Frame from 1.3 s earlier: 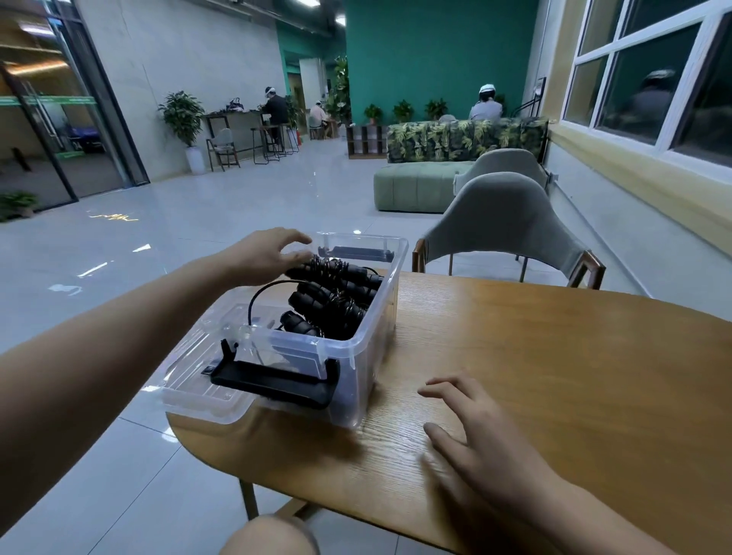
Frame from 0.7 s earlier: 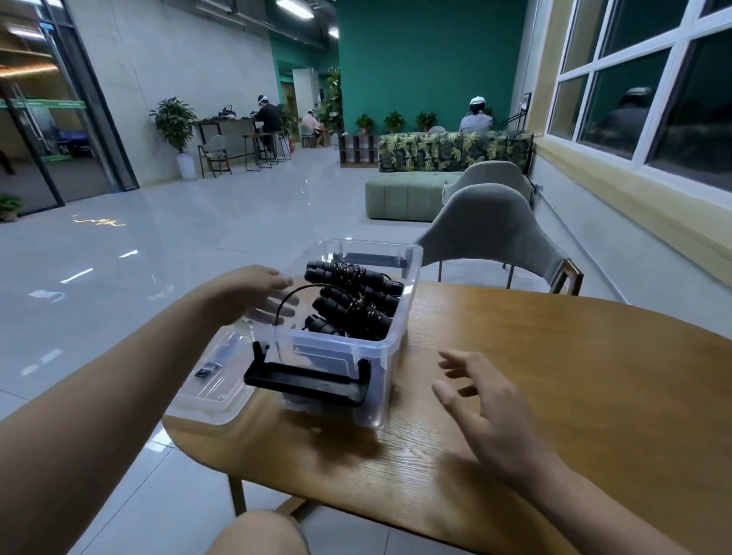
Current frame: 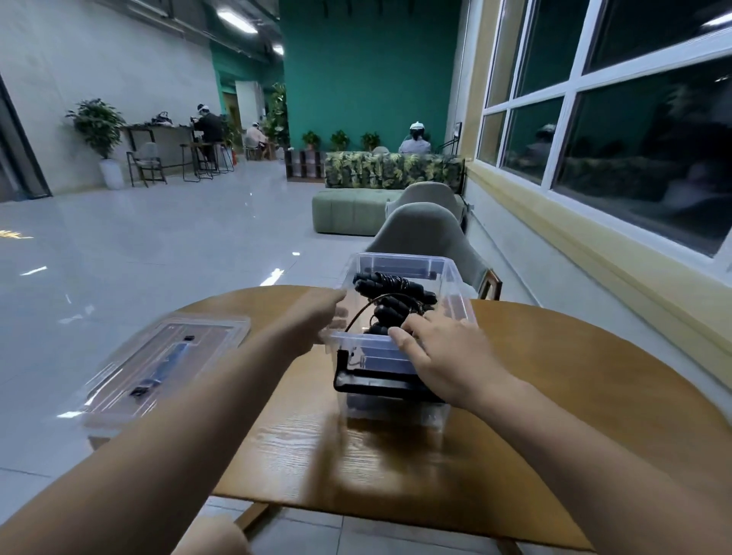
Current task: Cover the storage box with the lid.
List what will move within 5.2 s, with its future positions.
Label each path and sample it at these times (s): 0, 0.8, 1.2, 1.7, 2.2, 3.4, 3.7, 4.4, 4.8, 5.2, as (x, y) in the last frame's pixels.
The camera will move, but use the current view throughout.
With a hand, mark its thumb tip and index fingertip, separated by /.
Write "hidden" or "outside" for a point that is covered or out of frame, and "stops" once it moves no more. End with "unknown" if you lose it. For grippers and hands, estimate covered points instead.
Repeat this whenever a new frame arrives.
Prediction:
clear plastic storage box: (399, 341) (400, 346) (400, 346) (400, 346) (400, 346) (400, 346) (400, 346) (399, 348) (408, 345) (431, 354)
clear plastic lid with black handle: (167, 366) (131, 375) (137, 369) (223, 303) (343, 192) (409, 279) (405, 286) (403, 290) (414, 290) (434, 296)
left hand: (341, 288)/(347, 302) (168, 390)/(158, 374) (150, 389)/(162, 383) (213, 279)/(214, 286) (314, 133)/(313, 150) (349, 266)/(337, 288) (343, 279)/(332, 296) (331, 281)/(341, 303) (322, 351)/(351, 386) (360, 350)/(368, 358)
right hand: (397, 327)/(408, 345) (398, 329)/(414, 354) (399, 330)/(415, 353) (398, 327)/(419, 349) (411, 297)/(415, 293) (471, 292)/(487, 306) (467, 294)/(482, 310) (451, 303)/(448, 317) (456, 302)/(452, 323) (438, 316)/(433, 326)

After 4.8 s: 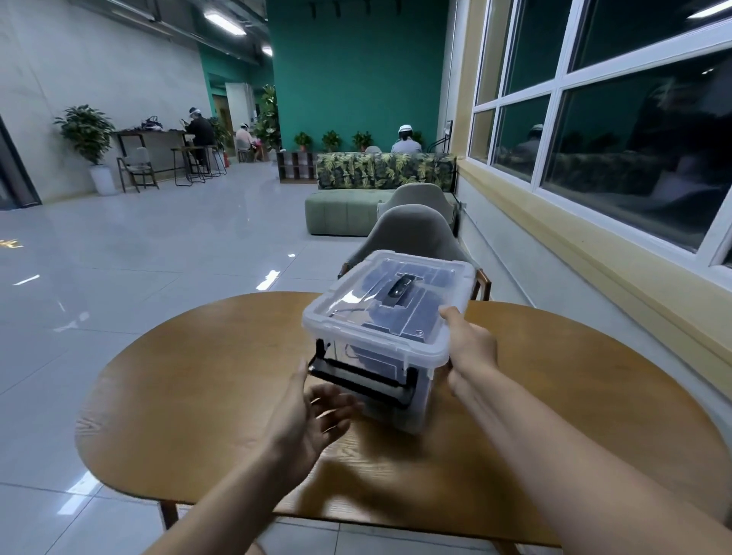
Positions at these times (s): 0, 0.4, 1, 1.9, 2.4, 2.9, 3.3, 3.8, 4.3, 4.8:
clear plastic storage box: (391, 352) (412, 361) (408, 371) (406, 371) (409, 368) (409, 368) (402, 369) (407, 343) stops
clear plastic lid with black handle: (396, 298) (413, 304) (408, 310) (409, 309) (407, 308) (407, 308) (409, 306) (410, 282) stops
left hand: (307, 361)/(337, 394) (343, 359)/(352, 367) (324, 329)/(316, 320) (423, 314)/(404, 300) (441, 316)/(428, 307) (444, 316)/(433, 305) (416, 308)/(407, 292) (404, 267)/(403, 255) (407, 264)/(401, 250) (401, 202)/(396, 195)
right hand: (438, 308)/(435, 328) (419, 323)/(415, 332) (350, 341)/(339, 362) (491, 332)/(464, 370) (509, 328)/(506, 358) (509, 321)/(505, 339) (459, 299)/(464, 276) (415, 268)/(420, 253) (418, 258)/(424, 246) (429, 213)/(433, 215)

